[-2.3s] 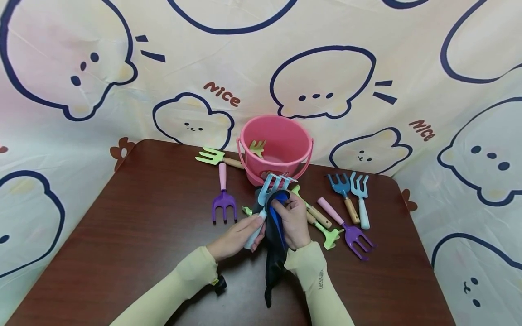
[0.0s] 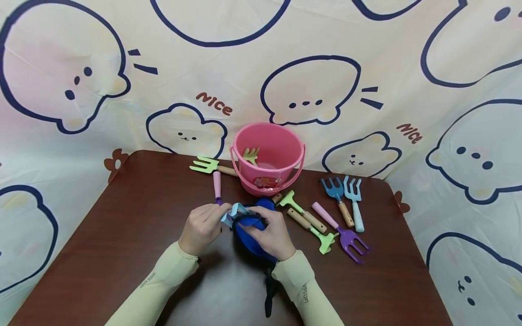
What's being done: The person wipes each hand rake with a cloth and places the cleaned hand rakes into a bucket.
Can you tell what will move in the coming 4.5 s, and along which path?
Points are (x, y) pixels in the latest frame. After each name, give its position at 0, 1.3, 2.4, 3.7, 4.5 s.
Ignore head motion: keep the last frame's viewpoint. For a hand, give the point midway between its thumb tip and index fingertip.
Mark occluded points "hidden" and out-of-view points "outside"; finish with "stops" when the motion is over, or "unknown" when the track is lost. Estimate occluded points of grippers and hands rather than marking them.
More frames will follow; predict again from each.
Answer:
light blue hand rake: (235, 214) (226, 209) (223, 198) (247, 151) (255, 157)
blue and gray cloth: (254, 237) (259, 232) (270, 229) (283, 223) (282, 223)
left hand: (222, 208) (204, 197) (181, 192) (219, 138) (218, 163)
right hand: (235, 218) (236, 223) (266, 205) (285, 195) (282, 197)

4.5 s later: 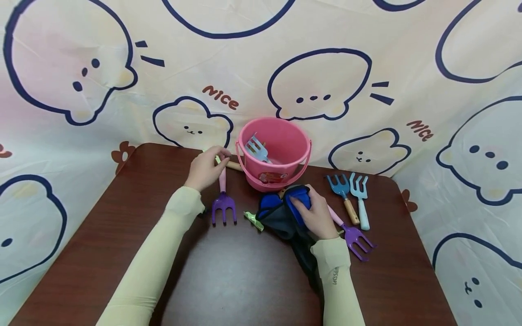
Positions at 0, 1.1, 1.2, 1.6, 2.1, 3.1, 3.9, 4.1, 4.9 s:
blue and gray cloth: (286, 219) (289, 218) (289, 218) (298, 203) (278, 223) (281, 226) (290, 222) (294, 228) (274, 228)
purple rake with pink handle: (223, 196) (216, 198) (217, 191) (242, 184) (258, 194) (264, 197) (263, 202) (262, 212) (261, 198)
left hand: (224, 157) (202, 199) (204, 196) (229, 201) (244, 211) (248, 213) (248, 217) (248, 223) (252, 214)
right hand: (287, 193) (290, 192) (292, 190) (305, 182) (268, 193) (276, 195) (293, 193) (298, 195) (272, 191)

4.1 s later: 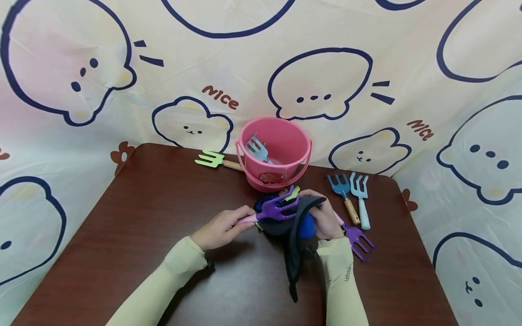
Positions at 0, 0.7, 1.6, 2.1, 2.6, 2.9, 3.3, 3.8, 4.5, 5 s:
blue and gray cloth: (295, 228) (275, 229) (283, 218) (286, 219) (305, 206) (285, 216) (280, 231) (283, 231) (286, 227) (294, 207)
purple rake with pink handle: (264, 214) (265, 201) (269, 207) (264, 219) (254, 196) (253, 193) (262, 200) (263, 200) (260, 198) (249, 190)
left hand: (249, 224) (253, 215) (255, 222) (249, 226) (240, 205) (237, 200) (242, 204) (243, 204) (240, 202) (231, 197)
right hand: (299, 195) (273, 191) (290, 183) (299, 179) (327, 176) (282, 185) (267, 198) (273, 200) (284, 193) (301, 183)

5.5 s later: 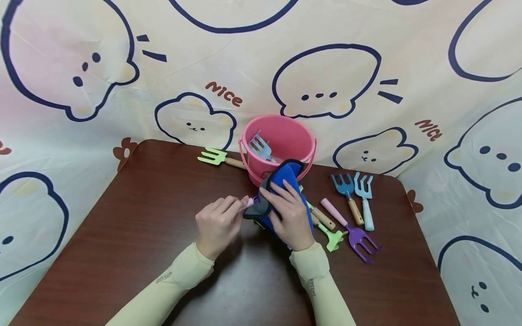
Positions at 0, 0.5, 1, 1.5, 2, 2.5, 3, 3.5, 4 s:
blue and gray cloth: (277, 199) (279, 199) (305, 200) (283, 207) (278, 204) (285, 209) (275, 221) (262, 221) (261, 221)
purple rake with pink handle: (250, 202) (255, 193) (247, 179) (264, 201) (266, 206) (274, 202) (266, 193) (249, 200) (249, 194)
left hand: (239, 203) (235, 198) (231, 192) (252, 213) (258, 223) (262, 222) (258, 215) (244, 196) (235, 190)
right hand: (260, 197) (270, 198) (320, 178) (288, 181) (280, 186) (295, 184) (266, 194) (252, 204) (250, 206)

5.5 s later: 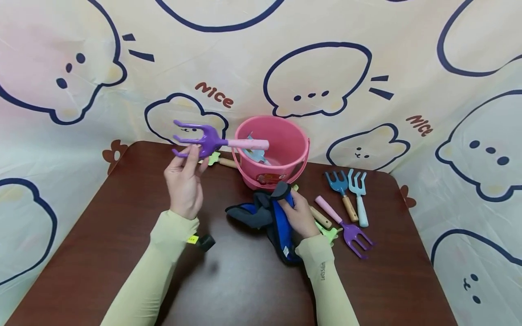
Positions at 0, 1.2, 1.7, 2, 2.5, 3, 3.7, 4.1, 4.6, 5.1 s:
purple rake with pink handle: (219, 142) (257, 147) stops
green fork with wooden handle: (217, 159) (217, 159) (215, 160) (213, 165) (199, 170) (213, 185) (240, 198) (240, 205) (250, 212) (245, 206)
left hand: (194, 145) (216, 168) (224, 163) (223, 168) (197, 159) (195, 165) (229, 190) (234, 204) (243, 215) (237, 207)
right hand: (272, 191) (272, 192) (270, 194) (269, 193) (271, 195) (279, 187) (259, 196) (251, 208) (255, 210) (268, 205)

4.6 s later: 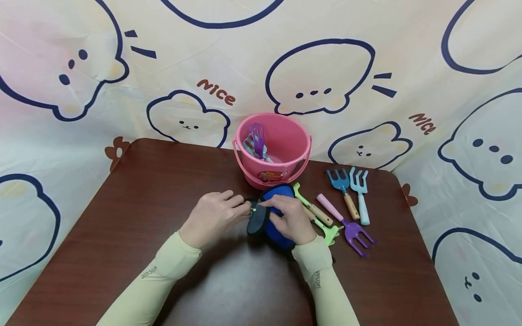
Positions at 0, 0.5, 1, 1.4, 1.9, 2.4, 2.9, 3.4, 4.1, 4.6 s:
blue and gray cloth: (272, 217) (278, 219) (302, 211) (281, 212) (283, 218) (293, 222) (289, 207) (282, 222) (307, 201) (277, 204)
green fork with wooden handle: (252, 209) (246, 203) (221, 177) (252, 198) (262, 206) (261, 204) (256, 190) (268, 200) (253, 184) (279, 186)
left hand: (244, 212) (239, 205) (211, 181) (242, 201) (254, 208) (250, 205) (248, 197) (258, 206) (243, 194) (261, 208)
right hand: (257, 207) (270, 203) (313, 183) (278, 190) (273, 200) (292, 198) (287, 186) (272, 196) (323, 180) (272, 185)

